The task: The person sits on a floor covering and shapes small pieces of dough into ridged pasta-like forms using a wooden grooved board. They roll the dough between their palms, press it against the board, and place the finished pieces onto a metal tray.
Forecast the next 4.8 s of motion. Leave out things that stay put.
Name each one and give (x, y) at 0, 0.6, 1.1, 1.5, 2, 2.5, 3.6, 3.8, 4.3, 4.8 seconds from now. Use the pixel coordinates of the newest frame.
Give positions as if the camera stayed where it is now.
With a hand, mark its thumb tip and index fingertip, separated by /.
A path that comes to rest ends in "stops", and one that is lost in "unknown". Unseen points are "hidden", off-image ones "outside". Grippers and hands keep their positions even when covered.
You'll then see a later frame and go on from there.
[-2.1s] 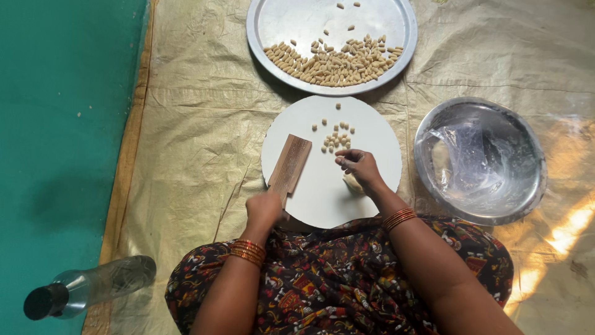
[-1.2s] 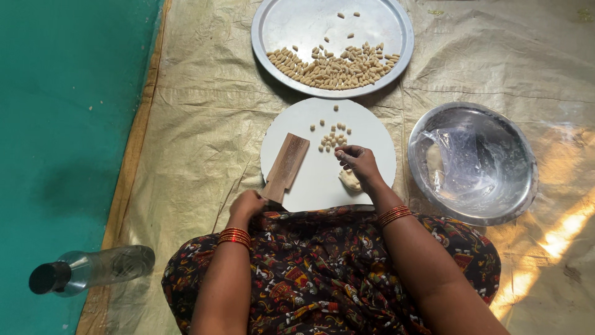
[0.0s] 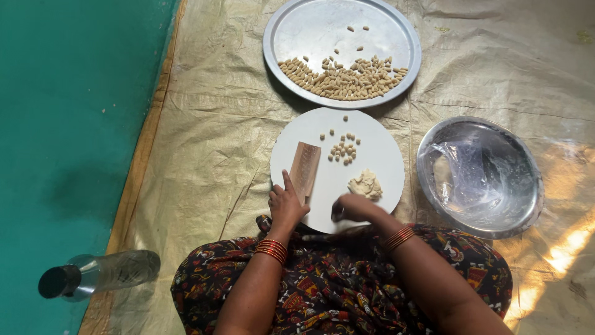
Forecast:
grooved wooden board: (304, 170) (308, 176) (309, 183) (309, 183) (307, 182) (308, 187) (309, 185) (310, 183) stops
small dough piece: (345, 171) (343, 171) (313, 181) (311, 181) (310, 172) (314, 170) (308, 130) stops
small dough piece: (323, 137) (323, 137) (323, 137) (323, 137) (323, 137) (323, 137) (330, 138) (330, 154) (314, 178) (311, 176)
left hand: (307, 209)/(281, 172) (311, 210)/(284, 179) (315, 217)/(289, 181) (316, 220)/(288, 183) (311, 219)/(287, 185) (311, 222)/(287, 186) (315, 221)/(290, 184) (317, 219)/(291, 182) (318, 220)/(292, 184) (315, 216)/(292, 182)
right hand: (335, 219)/(333, 219) (339, 171)/(341, 172) (312, 182)/(317, 182) (308, 185)/(322, 178) (308, 176)/(325, 172) (319, 162)/(327, 165) (331, 145)/(331, 142) (333, 157)/(333, 154) (316, 180)/(321, 178) (312, 177)/(328, 173)

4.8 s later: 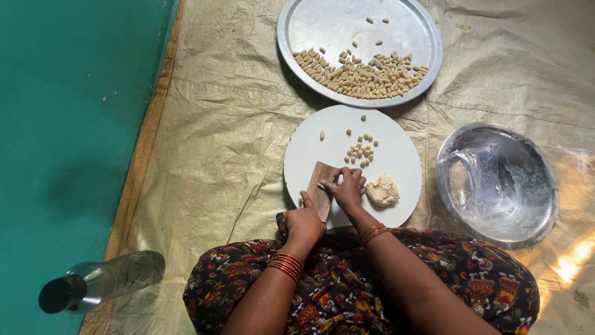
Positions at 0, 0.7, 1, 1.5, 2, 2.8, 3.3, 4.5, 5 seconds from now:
small dough piece: (322, 184) (325, 175) (334, 143) (334, 138) stops
small dough piece: (349, 132) (349, 132) (349, 132) (351, 140) (332, 184) (327, 178) (330, 173) (331, 140) (331, 140)
small dough piece: (363, 118) (363, 118) (363, 118) (363, 118) (363, 118) (363, 118) (363, 118) (352, 147) (335, 184)
right hand: (320, 184)/(335, 180) (326, 179)/(327, 173) (336, 142)/(335, 143) (350, 142)/(349, 139) (331, 183)/(334, 183) (333, 162)/(340, 165) (332, 175)/(334, 170) (352, 148)/(350, 146) (334, 184)/(343, 181)

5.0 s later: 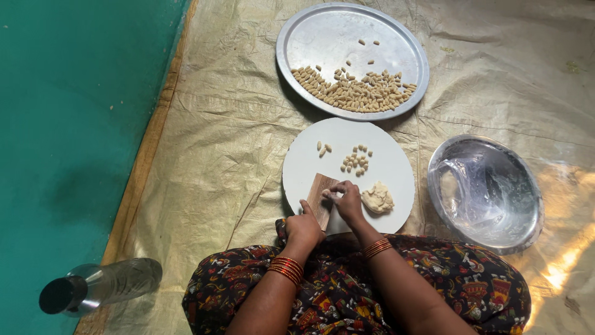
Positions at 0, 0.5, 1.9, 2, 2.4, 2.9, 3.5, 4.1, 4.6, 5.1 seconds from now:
small dough piece: (326, 193) (323, 188) (341, 152) stops
small dough piece: (355, 149) (355, 149) (363, 150) (359, 155) (334, 186) (324, 193) (328, 185) (328, 155) stops
small dough piece: hidden hidden hidden hidden (367, 151) (367, 151) (367, 151) (362, 155) (357, 158) (341, 184)
right hand: (325, 194)/(333, 191) (322, 186)/(337, 184) (362, 152)/(365, 151) (358, 157)/(358, 150) (335, 186)/(335, 183) (320, 194)/(337, 186) (334, 170)/(341, 174) (353, 153)/(349, 146) (357, 158)/(354, 156) (340, 182)/(339, 182)

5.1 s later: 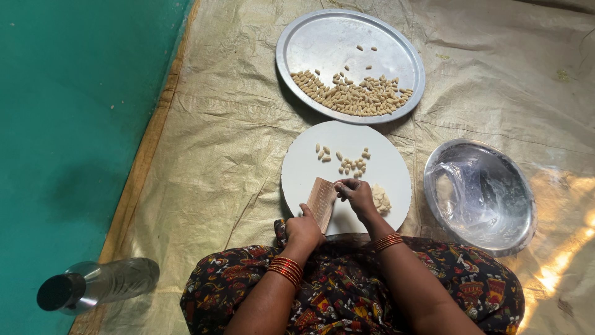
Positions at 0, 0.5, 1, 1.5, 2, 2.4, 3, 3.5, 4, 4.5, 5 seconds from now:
small dough piece: (337, 187) (322, 200) (324, 189) (323, 187) (328, 165) stops
small dough piece: hidden hidden hidden hidden hidden (363, 156) (352, 172) (325, 197) (323, 191) (325, 189) (326, 184)
right hand: (336, 185)/(335, 186) (320, 202)/(328, 201) (324, 186)/(335, 186) (323, 191)/(325, 185) (347, 154)/(344, 151) (363, 158)/(361, 161) (351, 173)/(349, 172) (325, 196)/(325, 195) (323, 191)/(336, 189) (330, 175)/(333, 181) (325, 186)/(328, 184)

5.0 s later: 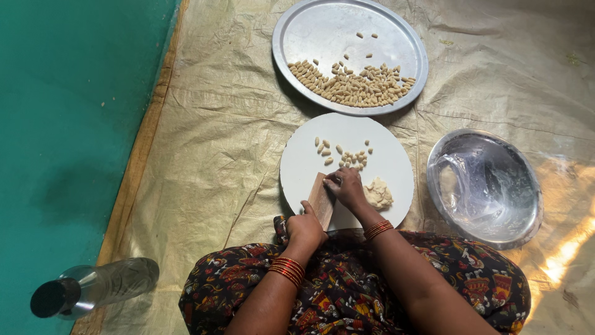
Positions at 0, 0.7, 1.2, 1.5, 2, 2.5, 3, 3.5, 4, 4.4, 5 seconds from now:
small dough piece: (327, 180) (332, 160) (335, 148) stops
small dough piece: (370, 151) (367, 154) (365, 157) (349, 178) (329, 193) (329, 183) (333, 180) (336, 154) stops
small dough piece: (367, 142) (367, 142) (367, 142) (367, 142) (367, 142) (367, 142) (367, 142) (365, 141) (358, 159) (347, 178) (328, 191)
right hand: (326, 182)/(329, 179) (366, 141)/(360, 137) (366, 156)/(365, 151) (348, 177)/(347, 176) (328, 192)/(341, 187) (330, 176)/(339, 180) (332, 181)/(336, 179) (372, 145)/(363, 137) (362, 158)/(361, 154) (345, 177)/(346, 176) (326, 190)/(338, 187)

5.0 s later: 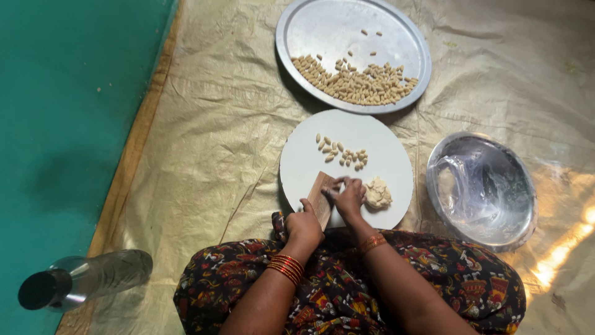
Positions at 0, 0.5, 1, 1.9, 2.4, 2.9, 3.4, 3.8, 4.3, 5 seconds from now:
small dough piece: (324, 191) (329, 185) (333, 182) (322, 156) stops
small dough piece: (363, 152) (363, 152) (363, 152) (364, 154) (344, 174) (329, 192) (326, 189) (330, 183) (333, 181) (348, 152)
right hand: (322, 190)/(334, 187) (332, 172)/(339, 176) (332, 183)/(336, 182) (366, 161)/(361, 155) (344, 176)/(342, 173) (328, 193)/(334, 190) (325, 187)/(337, 187) (328, 176)/(340, 178) (331, 184)/(336, 181) (351, 153)/(345, 148)

